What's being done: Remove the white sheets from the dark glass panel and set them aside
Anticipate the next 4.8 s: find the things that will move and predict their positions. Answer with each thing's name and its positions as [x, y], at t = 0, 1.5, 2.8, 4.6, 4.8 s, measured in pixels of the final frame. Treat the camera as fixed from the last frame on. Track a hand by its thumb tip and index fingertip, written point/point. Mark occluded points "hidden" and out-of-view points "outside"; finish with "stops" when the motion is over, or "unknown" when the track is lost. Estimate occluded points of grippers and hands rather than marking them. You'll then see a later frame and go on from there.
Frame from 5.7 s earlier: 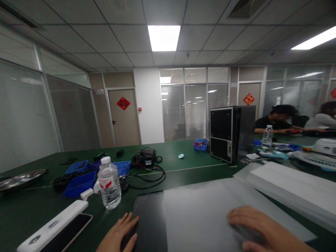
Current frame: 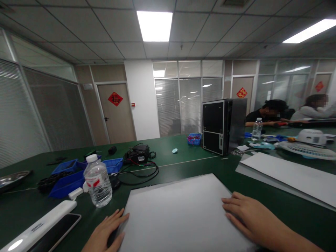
thick white board: [294, 174] [294, 174] [278, 191] [188, 221] [186, 219]

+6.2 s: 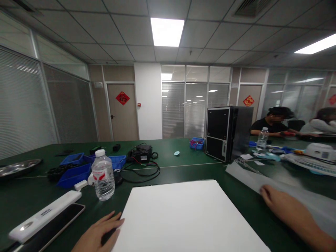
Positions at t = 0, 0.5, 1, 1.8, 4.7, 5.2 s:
translucent white sheet: [289, 195] [246, 206] [208, 215] [189, 215] [181, 214] [181, 214]
left hand: [118, 229]/[124, 221] [117, 230]/[124, 221] [116, 229]/[123, 218] [118, 235]/[119, 213] unknown

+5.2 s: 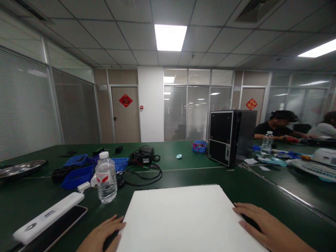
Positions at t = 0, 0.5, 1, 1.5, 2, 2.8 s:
thick white board: [184, 220] [184, 220] [184, 220] [191, 214] [190, 216] [185, 210]
translucent white sheet: [185, 220] [184, 220] [184, 220] [192, 214] [190, 216] [185, 210]
right hand: [243, 224]/[234, 210] [242, 221]/[235, 208] [243, 211]/[235, 206] [247, 214]/[234, 191] [242, 208]/[239, 209] [244, 212]/[236, 205]

